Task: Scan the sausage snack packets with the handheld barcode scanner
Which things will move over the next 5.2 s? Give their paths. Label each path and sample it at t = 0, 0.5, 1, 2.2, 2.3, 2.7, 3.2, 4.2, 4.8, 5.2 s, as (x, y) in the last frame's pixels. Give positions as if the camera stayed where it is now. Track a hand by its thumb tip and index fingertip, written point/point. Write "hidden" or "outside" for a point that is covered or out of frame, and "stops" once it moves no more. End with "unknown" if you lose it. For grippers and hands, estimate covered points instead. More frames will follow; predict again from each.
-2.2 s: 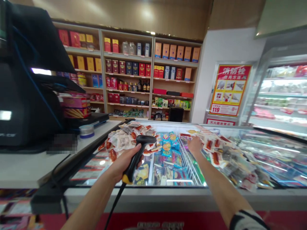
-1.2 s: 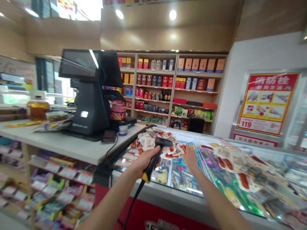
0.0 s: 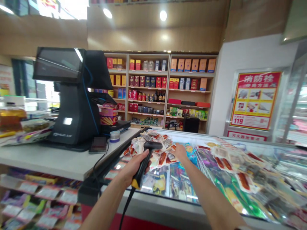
black and yellow barcode scanner: (145, 160) (163, 161) (168, 161) (155, 157) (153, 157) (161, 159) (167, 160) (162, 159) (158, 155) (155, 155)
red sausage packet: hidden hidden (207, 158) (178, 146) (175, 145) hidden hidden hidden hidden hidden
red sausage packet: hidden hidden hidden hidden hidden hidden (213, 159) (182, 146) (189, 147) (176, 156)
left hand: (150, 149)/(151, 157) (166, 152)/(168, 163) (172, 153)/(173, 164) (158, 149)/(159, 157) (158, 149)/(158, 156) (165, 152)/(165, 161) (171, 152)/(171, 162) (164, 149)/(167, 160) (162, 147)/(164, 157) (158, 148)/(160, 155)
right hand: (171, 150)/(176, 145) (217, 157)/(221, 157) (213, 161)/(213, 160) (177, 148)/(181, 145) (175, 146)/(179, 144) (202, 149)/(205, 148) (214, 160)/(217, 161) (183, 150)/(186, 149) (190, 151)/(193, 150) (179, 152)/(180, 154)

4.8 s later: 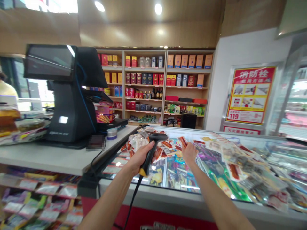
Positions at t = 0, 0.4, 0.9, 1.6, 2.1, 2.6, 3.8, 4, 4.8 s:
black and yellow barcode scanner: (151, 150) (149, 150) (156, 145) (158, 147) (156, 147) (140, 147) (160, 154) (156, 152) (145, 151)
red sausage packet: (183, 142) (171, 151) hidden hidden hidden hidden hidden hidden hidden
red sausage packet: (199, 142) (199, 142) (197, 141) (186, 144) (179, 139) (167, 138) hidden hidden hidden
left hand: (155, 142)/(157, 151) (152, 143)/(153, 150) (158, 140)/(160, 147) (161, 140)/(163, 150) (159, 139)/(160, 149) (143, 140)/(144, 148) (163, 148)/(165, 155) (159, 146)/(160, 155) (149, 144)/(150, 152)
right hand: (184, 146)/(187, 145) (175, 148)/(175, 149) (201, 140)/(200, 141) (186, 147)/(188, 146) (179, 141)/(182, 140) (167, 141)/(171, 140) (217, 155)/(227, 154) (205, 146)/(210, 146) (149, 154)/(156, 143)

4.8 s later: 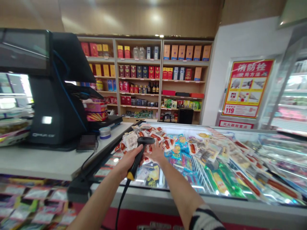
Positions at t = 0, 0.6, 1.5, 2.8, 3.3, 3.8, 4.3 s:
black and yellow barcode scanner: (139, 154) (142, 151) (146, 152) (140, 149) (151, 147) (150, 148) (148, 150)
red sausage packet: (193, 148) (193, 148) (177, 142) (171, 140) stops
left hand: (143, 146)/(144, 154) (146, 143)/(148, 153) (150, 143)/(152, 156) (143, 141)/(144, 150) (153, 141)/(155, 149) (153, 141)/(154, 148) (151, 142)/(152, 150)
right hand: (144, 153)/(152, 142) (168, 142)/(172, 138) (178, 147)/(179, 141) (177, 141)/(179, 138) (194, 143)/(195, 142) (185, 147)/(182, 147) (184, 145)/(184, 139)

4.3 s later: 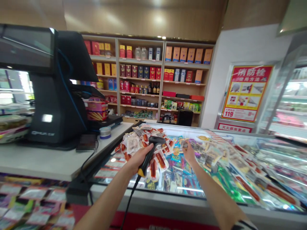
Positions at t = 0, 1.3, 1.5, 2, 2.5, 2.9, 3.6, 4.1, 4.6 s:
black and yellow barcode scanner: (150, 153) (150, 148) (146, 147) (130, 151) (145, 151) (150, 150) (139, 154) stops
small grey snack packet: (184, 145) (178, 141) (175, 140) (156, 146) hidden hidden hidden hidden hidden
small grey snack packet: hidden hidden hidden hidden hidden (190, 143) (173, 139) (177, 142) (177, 141)
left hand: (153, 145)/(154, 153) (153, 140)/(155, 147) (148, 138)/(150, 146) (133, 143)/(137, 148) (149, 143)/(151, 152) (152, 143)/(154, 150) (142, 145)/(146, 154) (142, 144)/(147, 152) (141, 143)/(144, 152)
right hand: (184, 148)/(185, 141) (179, 149)/(179, 142) (176, 147)/(176, 140) (161, 143)/(161, 140) (198, 148)/(201, 149) (193, 146)/(193, 140) (175, 141)/(176, 140) (177, 143)/(181, 138) (180, 142)/(183, 140)

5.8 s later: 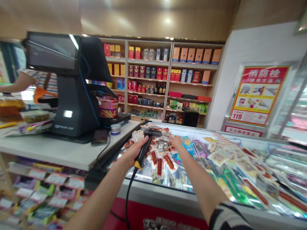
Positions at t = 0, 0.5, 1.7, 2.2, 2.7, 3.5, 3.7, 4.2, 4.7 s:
black and yellow barcode scanner: (145, 145) (162, 150) (142, 143) (159, 147) (165, 148) (163, 149) (165, 149) (164, 149) (162, 148)
small grey snack packet: hidden (199, 159) (174, 136) hidden hidden hidden hidden hidden hidden
left hand: (149, 137)/(151, 144) (165, 142)/(166, 150) (145, 136)/(148, 142) (161, 139)/(163, 145) (168, 140)/(169, 148) (166, 140)/(169, 148) (167, 140)/(170, 149) (166, 140)/(169, 149) (164, 139)/(168, 147)

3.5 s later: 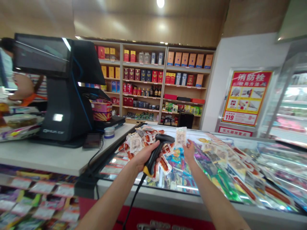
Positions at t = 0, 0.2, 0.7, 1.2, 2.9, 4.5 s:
black and yellow barcode scanner: (156, 151) (158, 150) (157, 150) (155, 150) (151, 146) (154, 149)
left hand: (159, 142)/(162, 149) (160, 142)/(163, 151) (159, 142)/(162, 150) (157, 141)/(161, 149) (154, 140)/(156, 145) (156, 140)/(159, 148)
right hand: (183, 145)/(187, 140) (184, 144)/(188, 139) (186, 144)/(191, 139) (185, 142)/(191, 138) (165, 148)/(169, 140) (186, 146)/(187, 144)

